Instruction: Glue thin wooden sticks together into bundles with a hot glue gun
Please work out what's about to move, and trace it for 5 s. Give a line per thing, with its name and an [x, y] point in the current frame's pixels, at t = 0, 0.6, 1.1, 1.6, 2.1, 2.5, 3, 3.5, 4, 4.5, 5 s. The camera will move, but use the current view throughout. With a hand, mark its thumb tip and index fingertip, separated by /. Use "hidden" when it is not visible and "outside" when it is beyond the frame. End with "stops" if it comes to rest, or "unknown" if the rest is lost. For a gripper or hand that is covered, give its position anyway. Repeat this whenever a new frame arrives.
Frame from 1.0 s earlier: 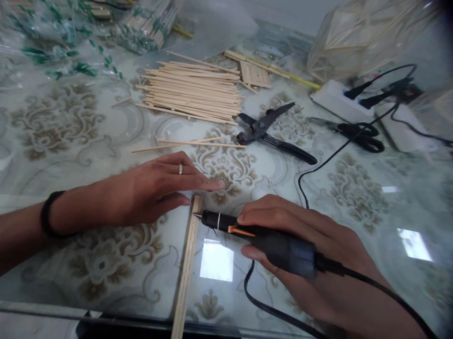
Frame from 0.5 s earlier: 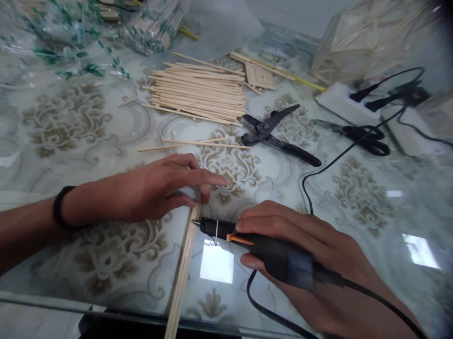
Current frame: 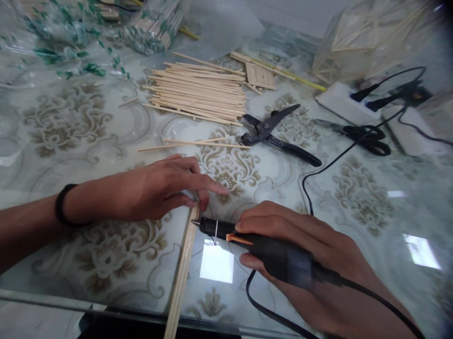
black hot glue gun: [269, 254] [268, 264] [268, 255] [268, 263] [269, 267] [269, 271] [270, 279] [267, 262] [269, 250] [264, 308] [348, 167]
bundle of glued wooden sticks: [183, 273] [183, 274] [184, 273] [183, 275] [183, 274] [183, 275] [183, 275] [183, 276] [182, 276] [185, 274] [230, 237]
left hand: [192, 191]/[228, 193] [192, 190]/[224, 194] [190, 191]/[224, 197] [189, 191]/[223, 201] [193, 193]/[220, 202] [193, 193]/[218, 203] [192, 194]/[216, 204] [193, 195]/[214, 207] [194, 195]/[212, 208] [195, 196]/[210, 207] [181, 195]/[195, 200]
right hand: [253, 247]/[236, 241] [243, 261]/[235, 251] [250, 252]/[238, 246] [250, 259]/[235, 255] [244, 263]/[234, 256] [245, 270]/[232, 261] [247, 273]/[232, 268] [246, 254]/[235, 253] [241, 252]/[236, 248] [226, 327]/[220, 316] [342, 163]/[319, 158]

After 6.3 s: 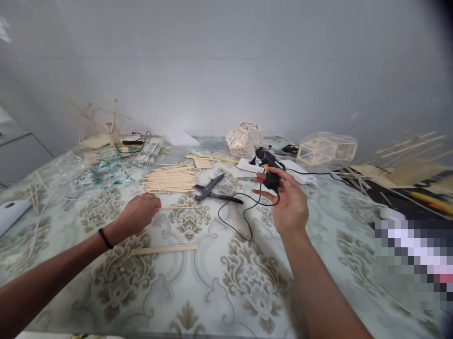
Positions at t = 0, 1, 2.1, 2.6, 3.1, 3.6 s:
black hot glue gun: [269, 168] [265, 189] [203, 235] stops
single thin wooden stick: hidden hidden [166, 261] [163, 270] [162, 274] [161, 274]
right hand: [272, 176]/[269, 169] [244, 189]/[243, 183] [197, 249]/[204, 244] [194, 248]/[202, 247] [193, 247]/[198, 245] [193, 247]/[197, 241]

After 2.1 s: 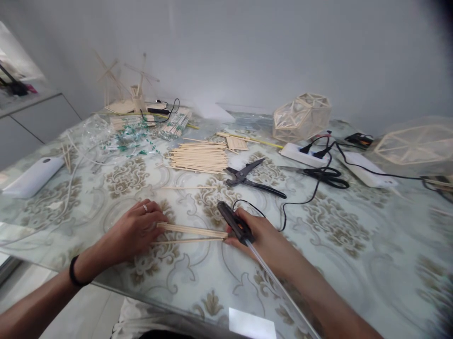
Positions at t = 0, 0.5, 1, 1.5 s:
single thin wooden stick: [190, 241] [186, 248] stops
left hand: [166, 236]/[169, 220] [174, 232]/[176, 219] [176, 231]/[175, 220] [175, 222]/[173, 231]
right hand: [226, 237]/[235, 234] [222, 234]/[232, 236] [220, 233]/[225, 231] [220, 233]/[223, 227]

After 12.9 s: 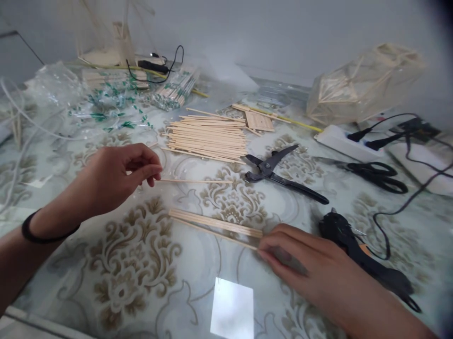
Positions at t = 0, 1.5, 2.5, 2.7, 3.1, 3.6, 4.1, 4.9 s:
left hand: [159, 169]/[154, 174] [162, 172]/[143, 189] [199, 218]/[208, 223] [200, 217]/[208, 226] [200, 217]/[210, 224] [200, 217]/[207, 224] [203, 218]/[214, 220] [205, 219]/[212, 219]
right hand: [264, 242]/[265, 260] [258, 235]/[253, 236] [251, 233]/[244, 235] [246, 230]/[239, 236] [249, 226]/[242, 240] [351, 202]/[355, 235] [255, 235]/[251, 225] [256, 231]/[253, 233]

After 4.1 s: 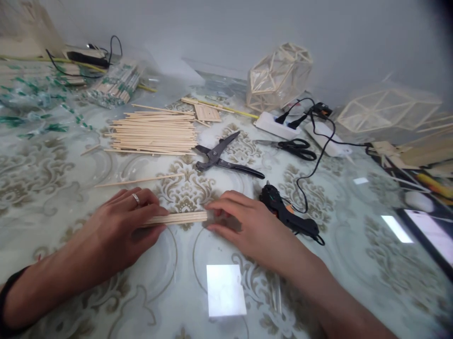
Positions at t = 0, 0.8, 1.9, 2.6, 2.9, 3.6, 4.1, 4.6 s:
black hot glue gun: [287, 213] [287, 213] [272, 209] [280, 209] [253, 219] [222, 245] [194, 267] [185, 265]
bundle of glued wooden sticks: [173, 218] [175, 220] [172, 232] [198, 281] [196, 252] [176, 259] [148, 258] [145, 259]
left hand: [155, 217]/[167, 217] [157, 219]/[166, 217] [162, 237]/[171, 224] [184, 273]/[187, 265] [181, 263]/[182, 249] [146, 257]/[151, 262] [143, 256]/[154, 243] [141, 257]/[153, 244]
right hand: [208, 222]/[203, 213] [208, 217]/[205, 220] [269, 214]/[269, 202] [255, 217]/[255, 204] [231, 227]/[232, 217] [197, 272]/[212, 247] [167, 277]/[186, 277] [164, 270]/[182, 273]

